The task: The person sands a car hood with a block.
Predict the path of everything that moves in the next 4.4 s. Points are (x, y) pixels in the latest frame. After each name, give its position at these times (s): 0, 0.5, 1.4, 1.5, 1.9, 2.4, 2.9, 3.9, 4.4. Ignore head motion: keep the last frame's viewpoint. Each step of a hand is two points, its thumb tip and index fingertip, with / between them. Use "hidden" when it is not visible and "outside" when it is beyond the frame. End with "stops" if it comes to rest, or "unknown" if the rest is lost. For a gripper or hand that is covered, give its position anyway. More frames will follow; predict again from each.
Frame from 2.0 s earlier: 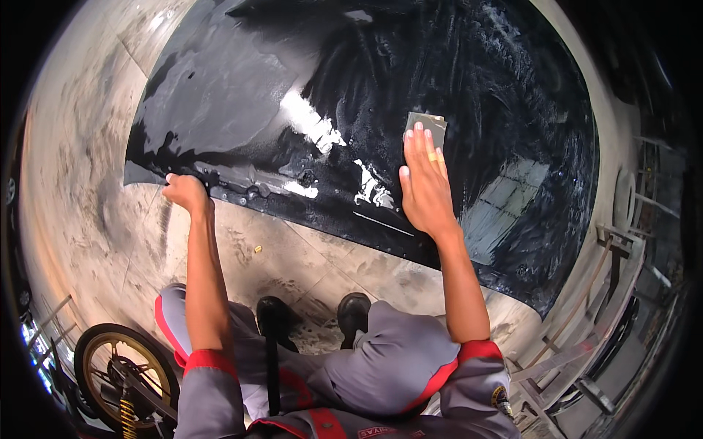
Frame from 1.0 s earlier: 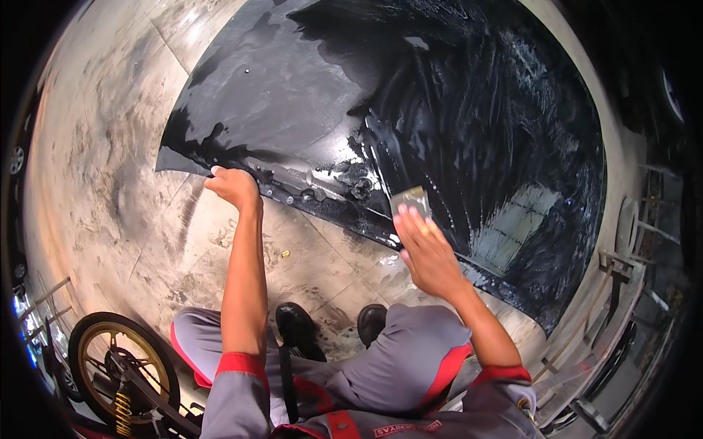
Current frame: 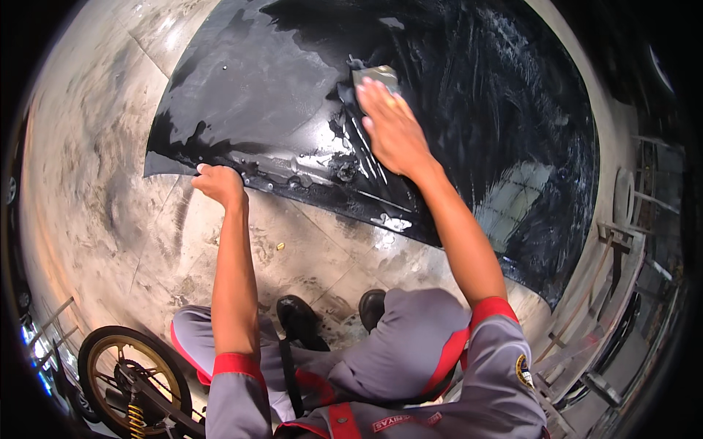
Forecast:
sanding block with gray sandpaper: (376, 82) (435, 122) (398, 129) (413, 185) (405, 171) (364, 120) (352, 116) hidden hidden
gray water bucket: (473, 369) (473, 369) (473, 369) (473, 369) (473, 369) (473, 369) (473, 369) (473, 369) (459, 358)
left hand: (200, 165)/(210, 172) (199, 165)/(208, 171) (202, 164)/(211, 172) (202, 166)/(211, 173) (201, 166)/(211, 174) (201, 166)/(211, 173) (197, 168)/(207, 175) (185, 161)/(196, 162) (175, 152)/(191, 154)
right hand: (381, 137)/(375, 103) (419, 163)/(420, 130) (390, 173)/(386, 140) (396, 196)/(391, 162) (401, 197)/(381, 169) (386, 174)/(362, 147) (378, 175)/(354, 148) (506, 379)/(521, 370) (446, 339)/(447, 335)

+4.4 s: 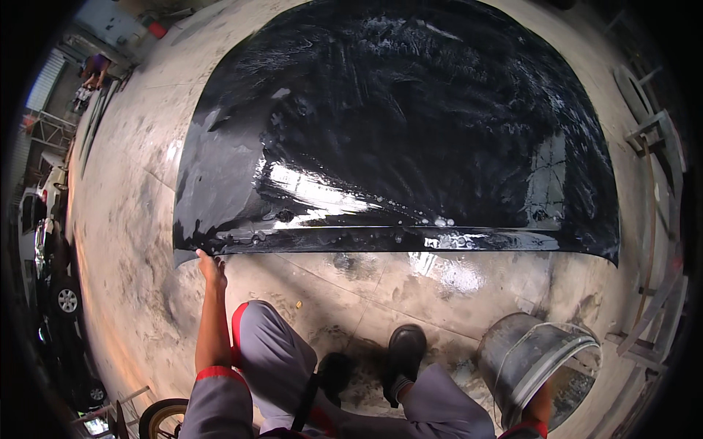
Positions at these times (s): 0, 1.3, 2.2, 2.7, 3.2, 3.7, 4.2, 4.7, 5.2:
sanding block with gray sandpaper: hidden hidden hidden hidden (513, 364) (370, 91) (325, 58) (352, 45) (335, 70)
gray water bucket: (536, 368) (512, 359) (484, 355) (452, 344) (374, 311) stops
left hand: (197, 248)/(210, 248) (211, 245)/(219, 254) (157, 243)/(165, 250) (181, 232)/(189, 235) (193, 211)/(195, 211) (197, 214)/(196, 210) (188, 220)/(190, 221) stops
right hand: (517, 352)/(518, 347) (465, 335)/(466, 331) (441, 363)/(440, 361) (436, 376)/(436, 374) (529, 357)/(521, 350) (374, 118)/(375, 91) (297, 100)/(325, 66) (324, 84)/(353, 53) (308, 106)/(333, 69)

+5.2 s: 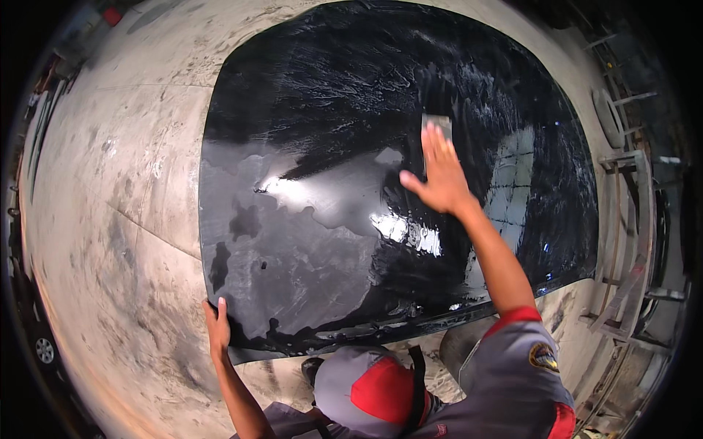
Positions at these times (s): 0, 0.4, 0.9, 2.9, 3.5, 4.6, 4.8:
sanding block with gray sandpaper: (437, 130) (427, 126) (412, 140) (323, 243) (527, 280) (562, 353) (564, 264)
left hand: (221, 295)/(208, 294) (225, 297)/(215, 294) (226, 297)/(216, 297) (316, 266)/(302, 243) (260, 271)/(242, 251) (207, 284)/(216, 279) (207, 284)/(218, 278)
right hand: (402, 168)/(427, 122) (392, 168)/(417, 120) (379, 182)/(400, 129) (335, 231)/(334, 226) (521, 296)/(532, 294) (570, 353)/(567, 343) (575, 273)/(569, 257)

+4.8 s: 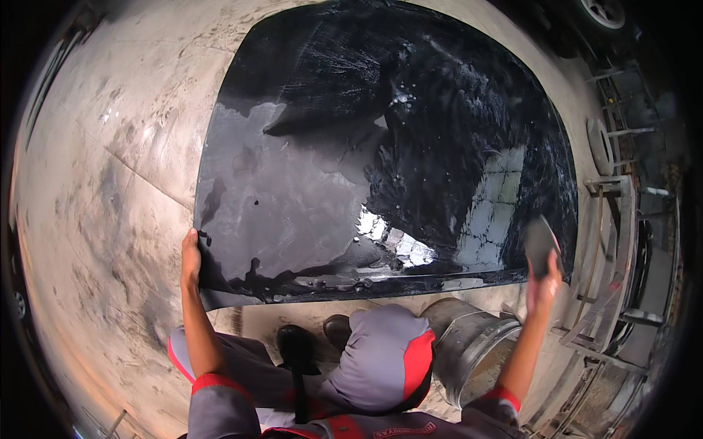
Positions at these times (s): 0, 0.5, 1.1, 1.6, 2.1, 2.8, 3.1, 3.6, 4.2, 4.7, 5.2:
sanding block with gray sandpaper: (542, 246) (382, 158) (420, 88) (429, 120) (438, 141) (441, 129) (429, 76) (397, 99) (377, 86) (369, 58) (358, 87)
left hand: (192, 229)/(203, 227) (194, 229)/(205, 230) (190, 232)/(200, 235) (191, 236)/(198, 245) (188, 238)/(197, 246) (191, 240)/(197, 250) (190, 238)/(196, 250) (190, 239)/(198, 246) stops
right hand: (552, 254)/(546, 241) (394, 184)/(374, 151) (385, 109)/(411, 85) (400, 135)/(422, 106) (408, 158)/(434, 124) (409, 148)/(436, 115) (394, 104)/(423, 79) (367, 128)/(393, 92) (347, 122)/(369, 83) (332, 93)/(359, 62) (327, 125)/(351, 86)

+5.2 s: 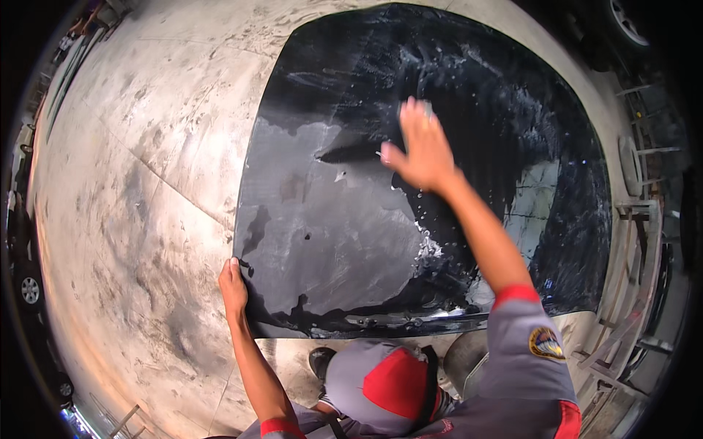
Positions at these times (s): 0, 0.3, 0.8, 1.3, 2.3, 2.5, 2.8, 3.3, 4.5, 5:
sanding block with gray sandpaper: (418, 111) (445, 83) (469, 116) (431, 163) (395, 75) (387, 146) (362, 114) (349, 145) (364, 156) (387, 96)
right hand: (384, 152)/(409, 108) (408, 123)/(432, 89) (434, 150)/(461, 116) (400, 183)/(423, 132) (364, 123)/(387, 84) (357, 174)/(373, 120) (336, 158)/(352, 105) (337, 180)/(344, 125) (352, 196)/(359, 143) (361, 149)/(380, 104)

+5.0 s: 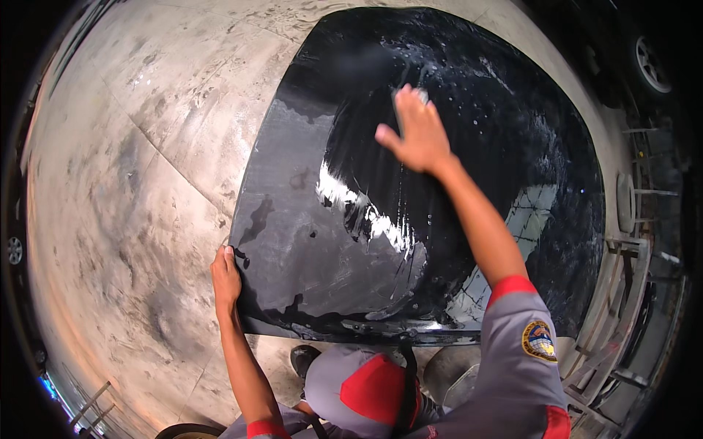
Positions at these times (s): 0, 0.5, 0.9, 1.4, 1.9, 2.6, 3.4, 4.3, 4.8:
sanding block with gray sandpaper: (414, 100) (451, 94) (456, 102) (486, 153) (505, 218) (549, 190) (530, 164) (431, 191) (516, 301)
left hand: (228, 246)/(231, 256) (227, 246)/(231, 254) (225, 245)/(229, 254) (219, 245)/(223, 254) (214, 247)/(219, 250) (210, 246)/(214, 250) (211, 245)/(216, 250) (231, 236)/(231, 242) (322, 312)/(303, 252)
right hand: (379, 149)/(404, 106) (413, 126)/(440, 93) (423, 137)/(451, 105) (453, 176)/(479, 143) (482, 220)/(506, 187) (520, 205)/(543, 190) (492, 186)/(520, 162) (411, 211)/(429, 183) (505, 326)/(519, 304)

